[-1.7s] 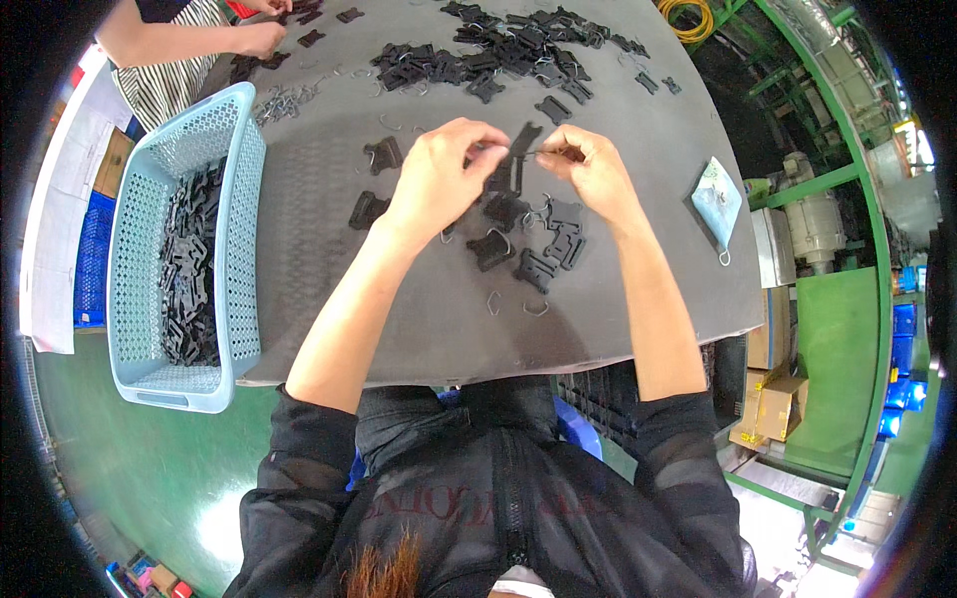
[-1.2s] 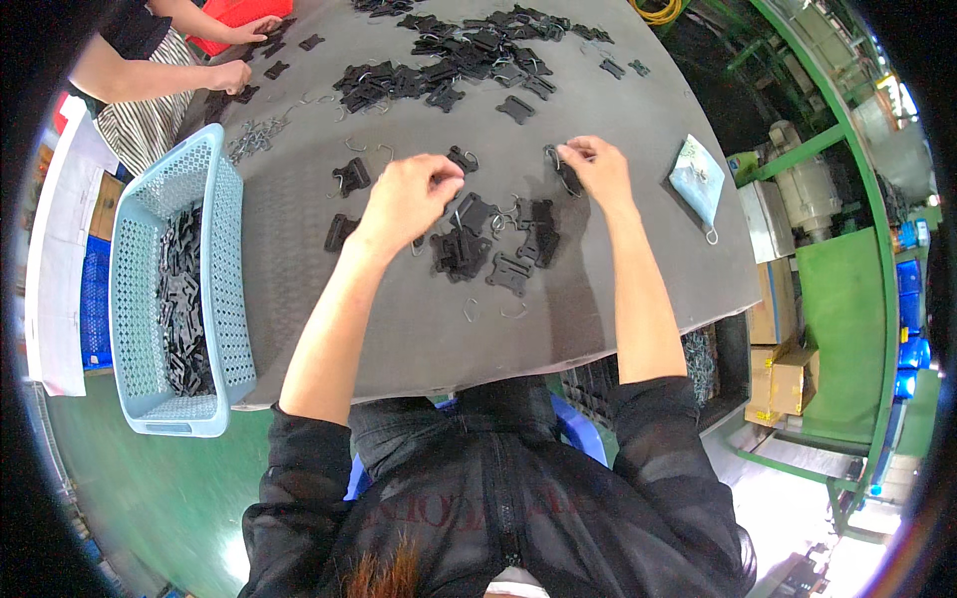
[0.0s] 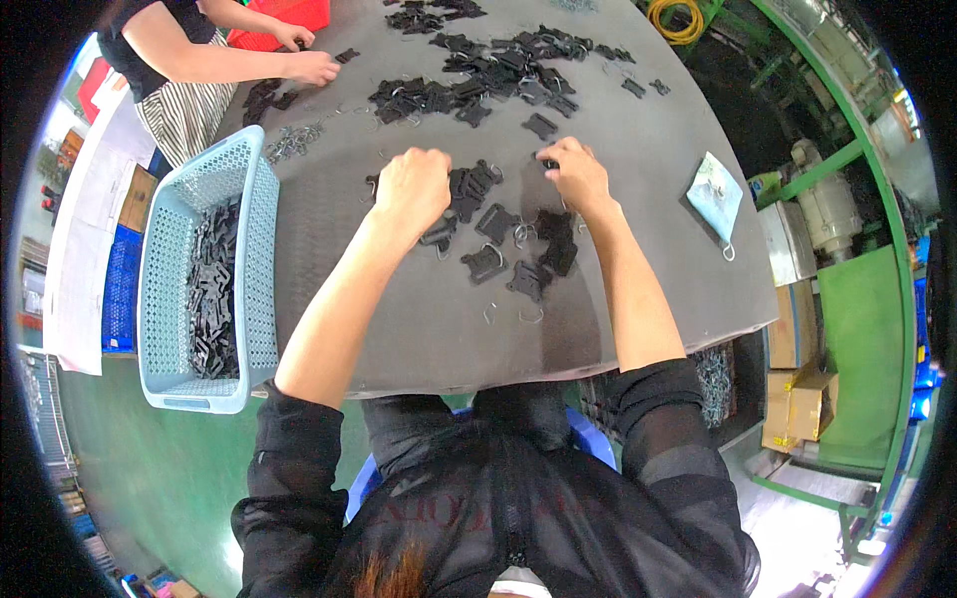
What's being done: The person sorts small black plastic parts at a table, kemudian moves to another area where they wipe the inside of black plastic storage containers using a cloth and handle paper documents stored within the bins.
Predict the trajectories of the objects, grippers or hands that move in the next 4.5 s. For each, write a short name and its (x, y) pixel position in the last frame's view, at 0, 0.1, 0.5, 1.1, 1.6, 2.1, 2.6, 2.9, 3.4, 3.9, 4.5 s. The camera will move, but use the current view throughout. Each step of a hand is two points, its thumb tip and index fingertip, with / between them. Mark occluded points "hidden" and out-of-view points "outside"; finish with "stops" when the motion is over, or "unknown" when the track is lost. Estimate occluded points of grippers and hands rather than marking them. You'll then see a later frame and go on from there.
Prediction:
black plastic buckle: (374, 184) hidden hidden hidden (387, 183) (389, 174) (238, 274) hidden hidden hidden hidden
black plastic buckle: (372, 242) (372, 242) (372, 242) (372, 242) (372, 242) (372, 242) (372, 242) (369, 241) (364, 240) (388, 242) (400, 242)
black plastic buckle: (540, 127) (540, 127) (540, 127) (540, 127) (542, 130) (492, 174) (447, 160) (205, 244) hidden hidden hidden
left hand: (447, 178)/(443, 174) (435, 177)/(438, 169) (436, 162)/(441, 158) (437, 160)/(442, 157) (400, 190)/(372, 175) (385, 162)/(382, 157) (232, 264)/(227, 260) (207, 304)/(208, 309) (368, 237)/(345, 227) (375, 220)/(354, 199) (412, 262)/(381, 230)
right hand: (552, 170)/(547, 159) (544, 171)/(544, 166) (492, 195)/(479, 155) (475, 164)/(463, 177) (538, 139)/(561, 129) (492, 188)/(484, 151) (449, 176)/(446, 142) (216, 268)/(212, 222) (457, 187)/(471, 159) (462, 211)/(474, 173) (439, 245)/(449, 212)

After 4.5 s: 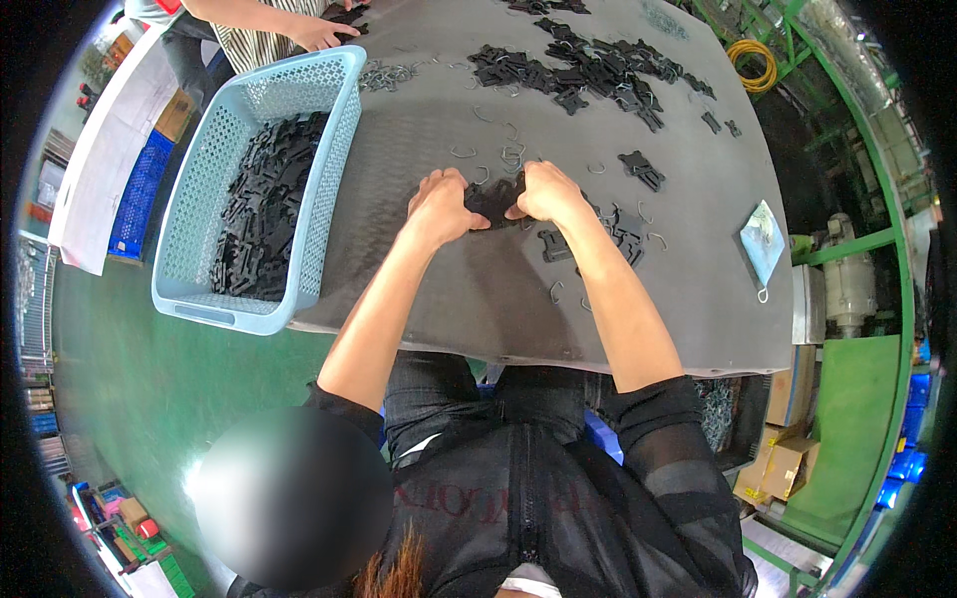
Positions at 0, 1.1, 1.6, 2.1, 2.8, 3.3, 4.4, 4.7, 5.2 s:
black plastic buckle: (555, 244) (555, 244) (555, 244) (555, 244) (581, 215) (345, 119) hidden hidden hidden
black plastic buckle: (595, 272) (595, 272) (595, 272) (595, 272) (595, 272) (595, 272) (597, 272) (576, 223) (432, 197)
black plastic buckle: (643, 170) (643, 170) (641, 177) (680, 166) (668, 182) (692, 194) (627, 234) (655, 226) (445, 183)
left hand: (483, 223)/(458, 184) (380, 201)/(370, 183) (558, 242)/(553, 220) (529, 157)/(526, 162) (567, 227)/(549, 201) (350, 116)/(328, 113) (589, 278)/(594, 246) (582, 238)/(580, 214) (414, 162)/(440, 170)
right hand: (513, 213)/(527, 185) (479, 154)/(498, 136) (616, 155)/(623, 153) (679, 146)/(679, 147) (648, 178)/(665, 162) (682, 179)/(689, 185) (622, 257)/(633, 223) (635, 231)/(647, 217) (543, 184)/(566, 152)

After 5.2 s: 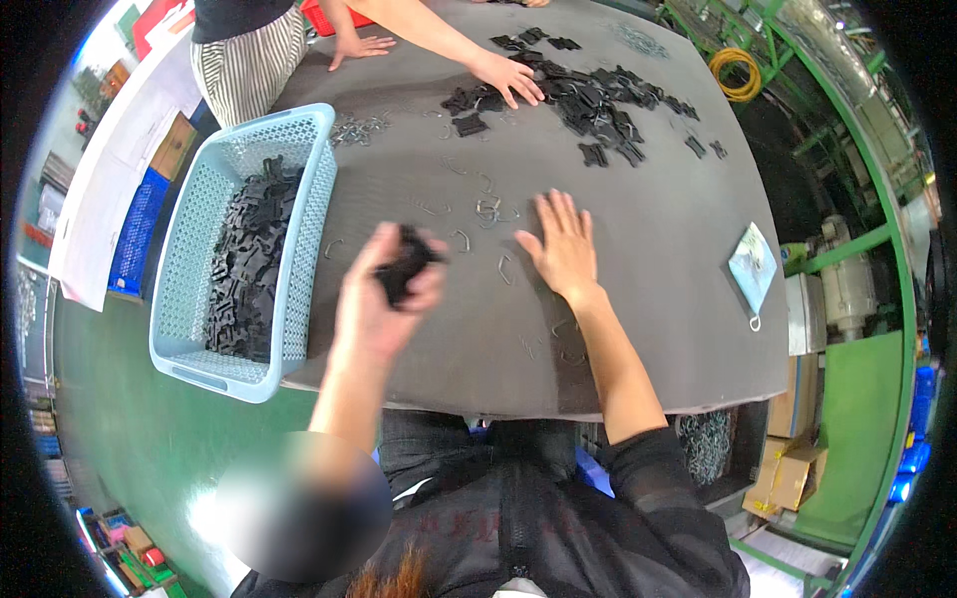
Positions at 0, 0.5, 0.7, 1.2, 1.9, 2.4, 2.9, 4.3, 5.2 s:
bunch of metal hooks: (487, 209) (450, 272) (464, 282) (552, 298) hidden hidden hidden hidden hidden
pile of black buckles with hooks: (591, 102) (591, 102) (591, 102) (591, 102) (591, 102) (591, 102) (591, 102) (518, 188) (505, 172)
left hand: (386, 229)/(412, 235) (336, 248)/(327, 223) (389, 237)/(360, 219) (490, 257)/(490, 232) (450, 254)/(461, 244) (542, 154)/(543, 159) (539, 156)/(546, 165) (429, 189)/(433, 178) (453, 235)/(455, 219)
right hand: (525, 233)/(548, 197) (462, 276)/(445, 241) (561, 299)/(571, 255) (505, 361)/(516, 315) (718, 419)/(729, 408) (702, 197)/(724, 185) (690, 104)/(702, 105) (668, 178)/(679, 165) (513, 236)/(513, 229)

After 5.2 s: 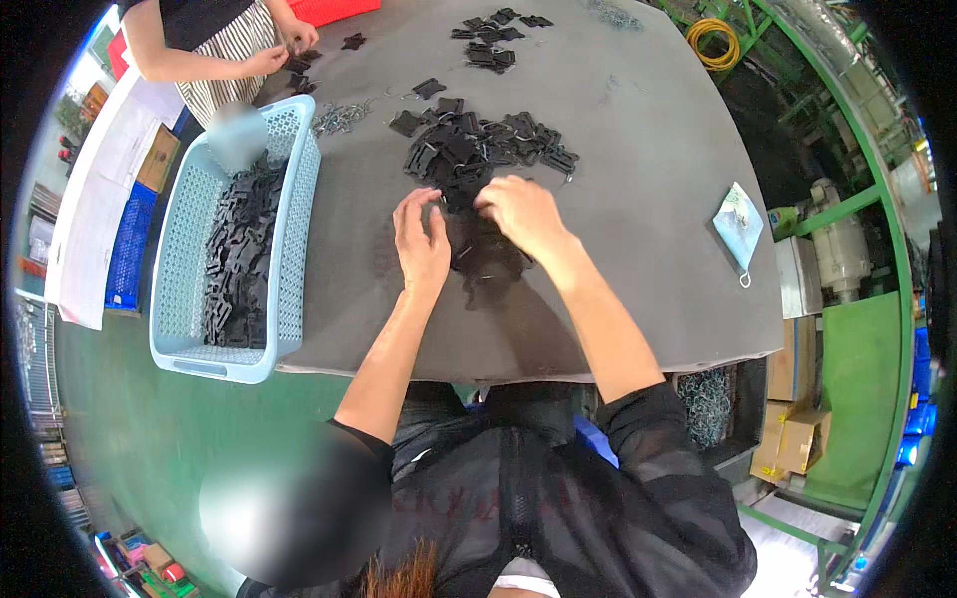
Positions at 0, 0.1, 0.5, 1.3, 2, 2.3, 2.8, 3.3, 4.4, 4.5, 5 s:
black plastic buckle: hidden hidden (571, 224) (550, 261) (550, 261) (553, 240) (555, 270) (513, 242) (251, 262) hidden hidden
left hand: (427, 215)/(427, 200) (426, 216)/(426, 201) (467, 248)/(460, 241) (486, 223)/(491, 202) (466, 252)/(462, 244) (492, 239)/(496, 230) (505, 194)/(506, 188) (452, 221)/(427, 213) (506, 271)/(477, 239) (503, 271)/(485, 243) (452, 271)/(444, 247)
right hand: (485, 210)/(484, 203) (487, 206)/(487, 200) (577, 192)/(577, 195) (600, 217)/(598, 214) (547, 213)/(548, 203) (552, 247)/(560, 220) (551, 287)/(563, 251) (501, 254)/(523, 215) (263, 248)/(282, 184) (299, 221)/(311, 175) (557, 189)/(556, 176)

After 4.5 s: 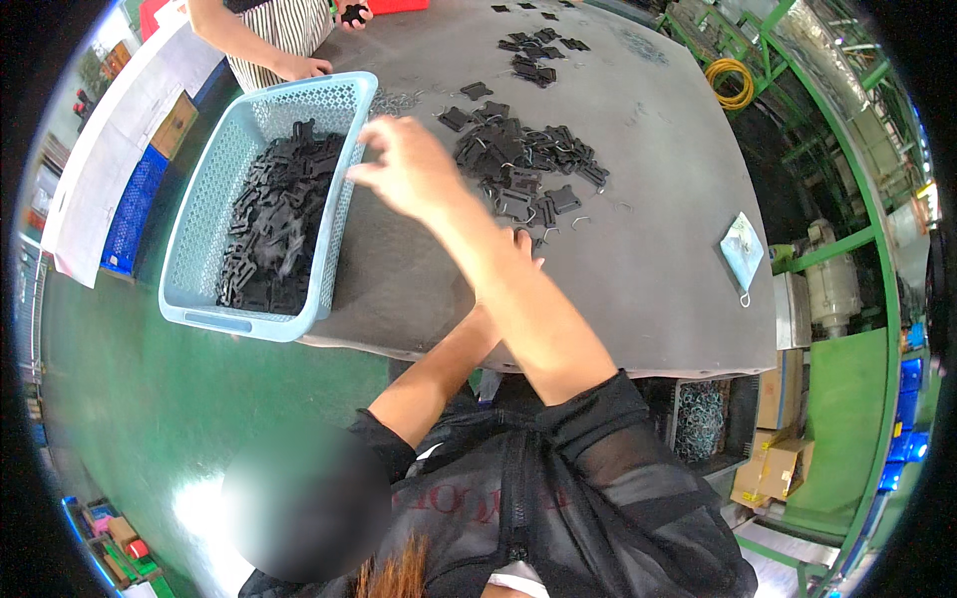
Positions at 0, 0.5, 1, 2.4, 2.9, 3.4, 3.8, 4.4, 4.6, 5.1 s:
black plastic buckle: hidden (581, 198) (619, 207) (575, 310) stops
black plastic buckle: hidden hidden hidden (582, 202) (623, 165) (531, 232) (540, 207) hidden hidden hidden
left hand: (536, 268)/(523, 238) (493, 259)/(488, 235) (546, 216)/(545, 209) (576, 201)/(563, 186) (611, 130)/(605, 126) (541, 191)/(527, 191) (517, 186)/(499, 183) (520, 229)/(507, 196) (522, 219)/(507, 193) (557, 245)/(543, 228)
right hand: (361, 183)/(379, 143) (595, 197)/(596, 186) (633, 189)/(634, 177) (621, 226)/(612, 195) (612, 227)/(616, 213) (565, 210)/(577, 185) (561, 214)/(576, 192) (583, 211)/(593, 197) (557, 212)/(577, 198) (532, 203)/(558, 182)

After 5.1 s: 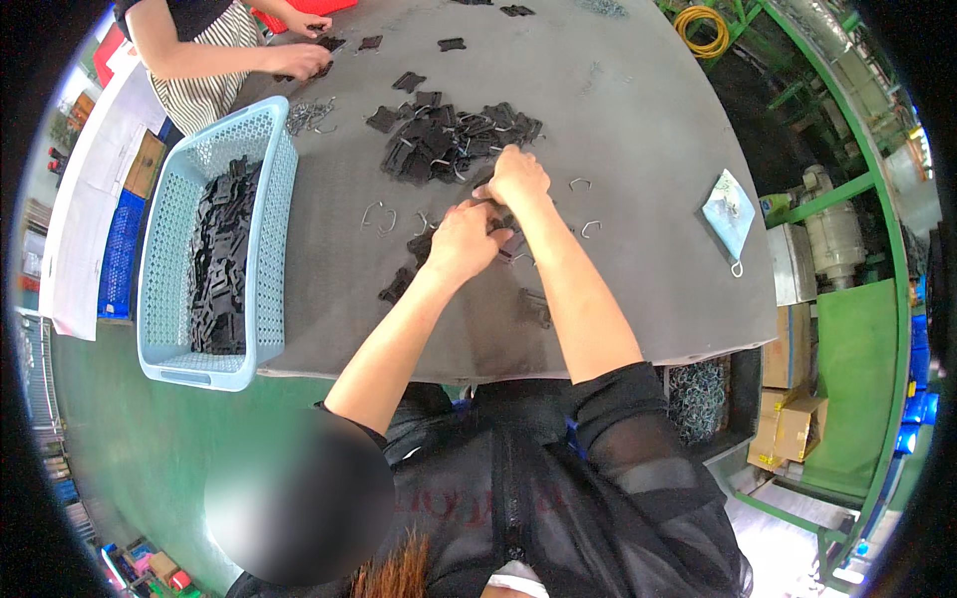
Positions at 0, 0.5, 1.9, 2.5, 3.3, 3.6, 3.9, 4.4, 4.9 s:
black plastic buckle: (534, 308) (534, 308) (426, 250) (258, 203) hidden hidden hidden hidden hidden
black plastic buckle: hidden hidden hidden hidden hidden (463, 186) (463, 177) (484, 217) (503, 256)
left hand: (508, 239)/(491, 221) (519, 243)/(497, 221) (367, 288)/(361, 285) (368, 255)/(358, 230) (407, 159)/(410, 151) (420, 176)/(421, 171) (416, 158)/(420, 155) (402, 157)/(408, 150) (390, 174)/(389, 175)
right hand: (481, 193)/(508, 165) (549, 260)/(565, 219) (418, 246)/(418, 216) (262, 231)/(278, 189) (455, 148)/(454, 143) (491, 163)/(493, 160) (504, 172)/(513, 170) (513, 183)/(516, 176) (503, 188)/(500, 187)

